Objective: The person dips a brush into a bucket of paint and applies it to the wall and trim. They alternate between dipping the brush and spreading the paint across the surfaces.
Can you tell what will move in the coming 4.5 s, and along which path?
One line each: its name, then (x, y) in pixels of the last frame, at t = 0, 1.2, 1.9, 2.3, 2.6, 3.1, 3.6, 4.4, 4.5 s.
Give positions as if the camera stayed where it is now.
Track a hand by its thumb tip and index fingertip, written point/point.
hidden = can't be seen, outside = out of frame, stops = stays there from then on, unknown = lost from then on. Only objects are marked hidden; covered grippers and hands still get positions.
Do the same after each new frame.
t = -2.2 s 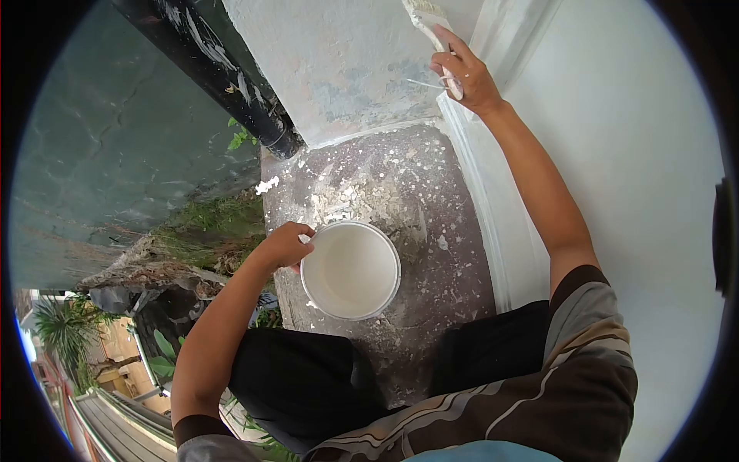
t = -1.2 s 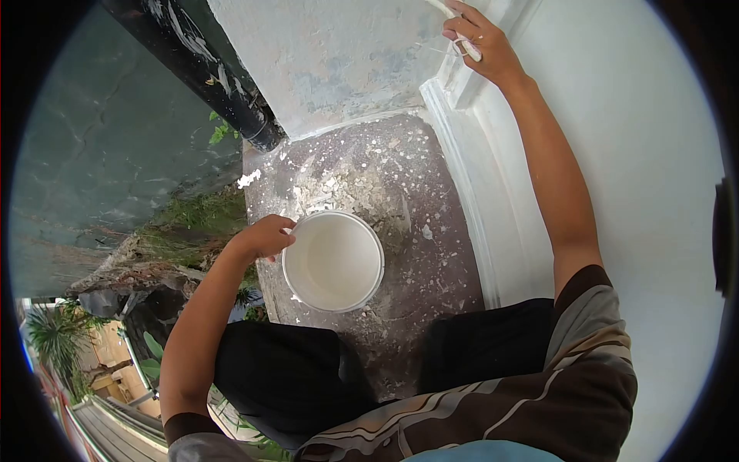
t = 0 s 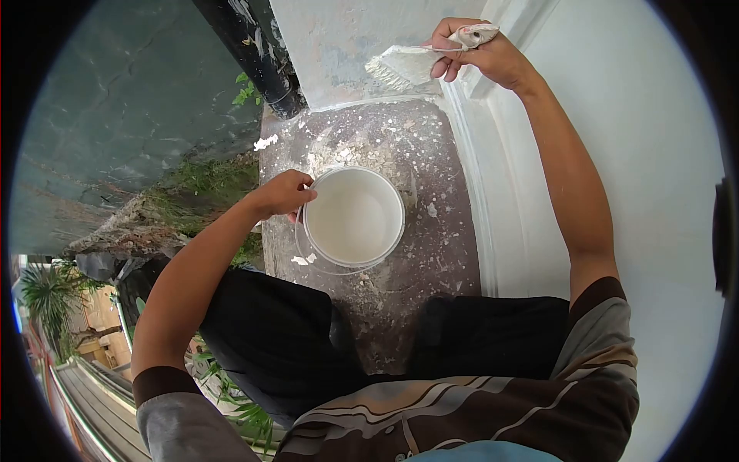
white paint bucket: (353, 217) (368, 216) (373, 209) (369, 209) (346, 213) stops
white paintbrush: (425, 58) (395, 175) (396, 200) (412, 173) (437, 63) (426, 43) (432, 90) (445, 24) (443, 30)
left hand: (314, 194)/(315, 195) (335, 188)/(334, 188) (349, 177)/(350, 184) (333, 177)/(335, 183) (310, 187)/(311, 185) (305, 190)/(307, 186) stops
right hand: (435, 57)/(436, 57) (393, 161)/(399, 163) (415, 210)/(404, 206) (434, 170)/(423, 169) (458, 59)/(453, 59) (447, 38)/(448, 40) (433, 88)/(438, 87) (452, 33)/(457, 31) (444, 44)/(450, 41)

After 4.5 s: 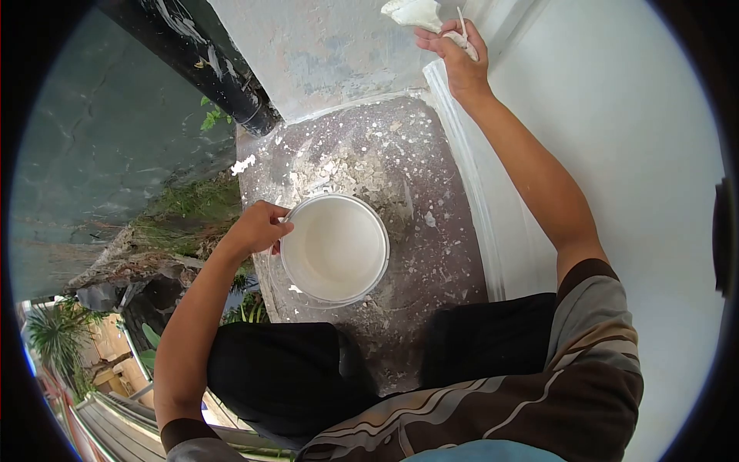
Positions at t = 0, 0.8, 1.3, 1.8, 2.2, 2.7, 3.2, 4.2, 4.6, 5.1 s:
white paintbrush: (430, 22) (406, 81) (401, 85) (407, 78) (403, 62) (407, 84) (376, 51) (385, 96) (349, 79) (397, 90)
right hand: (432, 39)/(438, 35) (397, 88)/(405, 81) (394, 96)/(399, 92) (401, 80)/(406, 78) (403, 59)/(410, 58) (400, 90)/(413, 86) (385, 48)/(396, 41) (373, 101)/(381, 99) (346, 77)/(351, 77) (393, 99)/(403, 94)

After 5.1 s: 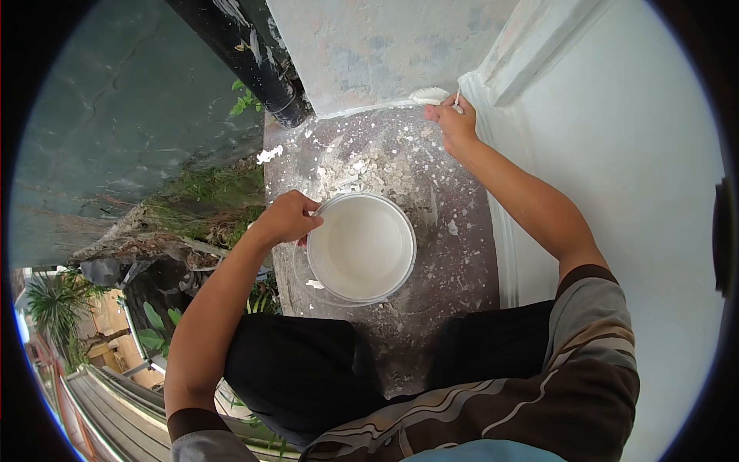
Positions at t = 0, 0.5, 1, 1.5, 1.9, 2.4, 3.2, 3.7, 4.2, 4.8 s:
white paintbrush: (436, 98) (414, 85) (438, 98) (405, 45) (385, 106) (365, 119) (425, 33) (357, 129) (401, 31) (383, 106)
right hand: (432, 106)/(442, 102) (418, 79)/(423, 77) (433, 104)/(443, 101) (414, 40)/(424, 39) (413, 121)/(417, 117) (379, 120)/(363, 119) (403, 27)/(389, 16) (372, 133)/(362, 133) (390, 26)/(364, 16) (398, 115)/(384, 110)

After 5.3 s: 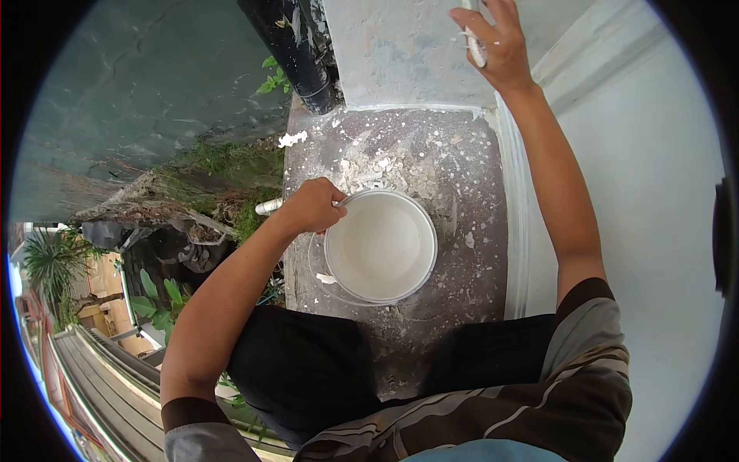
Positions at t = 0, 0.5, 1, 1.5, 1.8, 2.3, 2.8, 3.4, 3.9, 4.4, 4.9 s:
white paint bucket: (380, 246) (379, 245) (378, 246) (378, 244) (376, 245) (376, 245) (377, 245) (378, 245) (397, 248) stops
white paintbrush: (471, 28) (383, 80) (368, 89) (351, 117) (355, 95) (367, 110) (360, 114) (397, 101) (417, 236) (413, 232) (437, 215)
left hand: (340, 212)/(347, 207) (339, 212)/(346, 207) (340, 212)/(343, 207) (341, 214)/(342, 206) (339, 213)/(341, 206) (339, 214)/(340, 207) (341, 215)/(342, 207) (341, 212)/(342, 205) (358, 215)/(361, 214) (356, 213)/(355, 224) (366, 213)/(367, 219)
right hand: (467, 25)/(455, 17) (395, 91)/(385, 85) (374, 117)/(368, 115) (362, 123)/(349, 120) (372, 108)/(357, 101) (383, 123)/(368, 115) (371, 125)/(359, 120) (407, 111)/(397, 103) (427, 245)/(421, 243) (414, 237)/(412, 231) (437, 212)/(441, 205)

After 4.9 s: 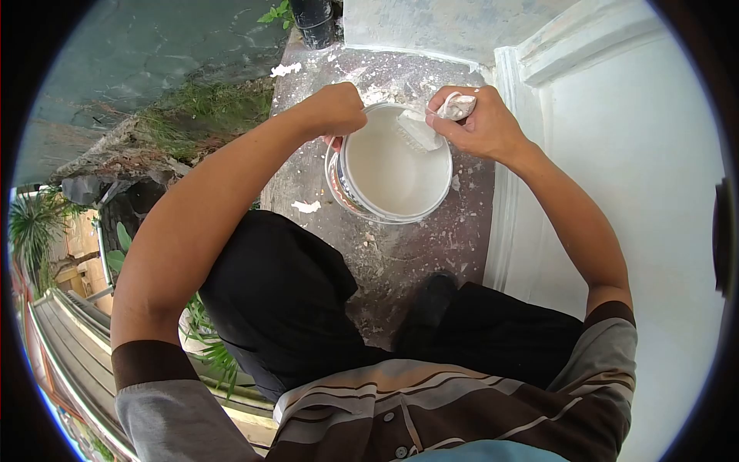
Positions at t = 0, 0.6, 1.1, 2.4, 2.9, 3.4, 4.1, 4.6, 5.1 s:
white paint bucket: (390, 164) (377, 162) (369, 162) stops
white paintbrush: (432, 122) (433, 41) (359, 20) (370, 10) (362, 48) (364, 45) outside (391, 33) outside
left hand: (357, 122)/(357, 132) (335, 122)/(331, 134) (334, 127)/(333, 129) (341, 128)/(336, 124) (341, 127)/(335, 123) (336, 123)/(332, 121) (341, 114)/(335, 116) stops
right hand: (433, 118)/(437, 114) (447, 40)/(443, 37) (371, 27)/(357, 19) (381, 31)/(367, 16) (377, 61)/(362, 49) (378, 59)/(363, 49) outside (406, 46)/(392, 40) (366, 5)/(363, 2)

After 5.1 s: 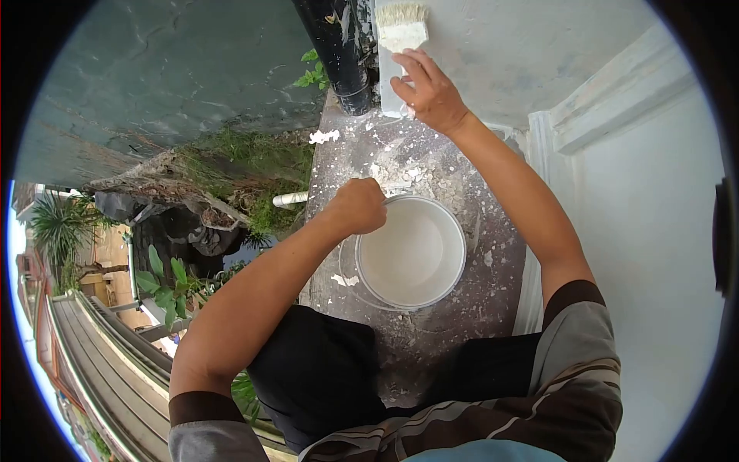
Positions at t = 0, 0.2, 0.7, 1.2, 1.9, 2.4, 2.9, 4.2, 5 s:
white paintbrush: (405, 44) (387, 109) (423, 7) (421, 119) outside hidden (468, 122) (510, 150) (505, 138)
right hand: (405, 88)/(402, 85) (389, 143)/(385, 141) (411, 9)/outside (430, 140)/(424, 138) (483, 27)/(475, 24) (615, 11)/outside (474, 149)/(466, 146) (501, 172)/(499, 164) (509, 142)/(504, 137)

